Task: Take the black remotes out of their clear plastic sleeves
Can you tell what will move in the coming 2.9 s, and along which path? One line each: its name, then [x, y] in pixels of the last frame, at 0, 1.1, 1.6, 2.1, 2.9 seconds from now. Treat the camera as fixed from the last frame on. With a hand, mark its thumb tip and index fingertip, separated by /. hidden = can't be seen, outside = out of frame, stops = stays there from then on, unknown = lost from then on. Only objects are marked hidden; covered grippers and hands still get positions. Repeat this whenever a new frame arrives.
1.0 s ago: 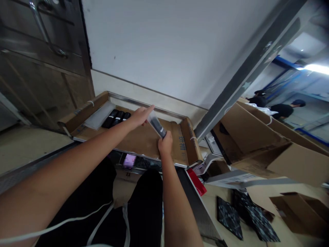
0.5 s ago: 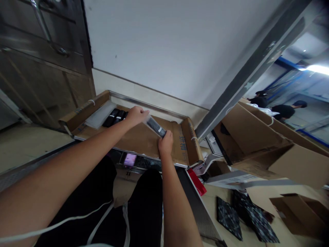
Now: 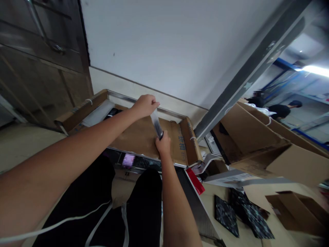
black remote: [159, 130] [155, 131] [156, 130] [155, 130] [143, 121]
clear plastic sleeve: [156, 121] [111, 114] [105, 119] [101, 112] [100, 113]
left hand: [159, 104]/[153, 108] [117, 89]/[115, 91] [117, 94]/[119, 90] [102, 125]/[106, 128] [99, 183]/[102, 183]
right hand: [159, 138]/[160, 133] [156, 136]/[160, 134] [156, 136]/[159, 134] [156, 136]/[160, 134] [140, 128]/[144, 123]

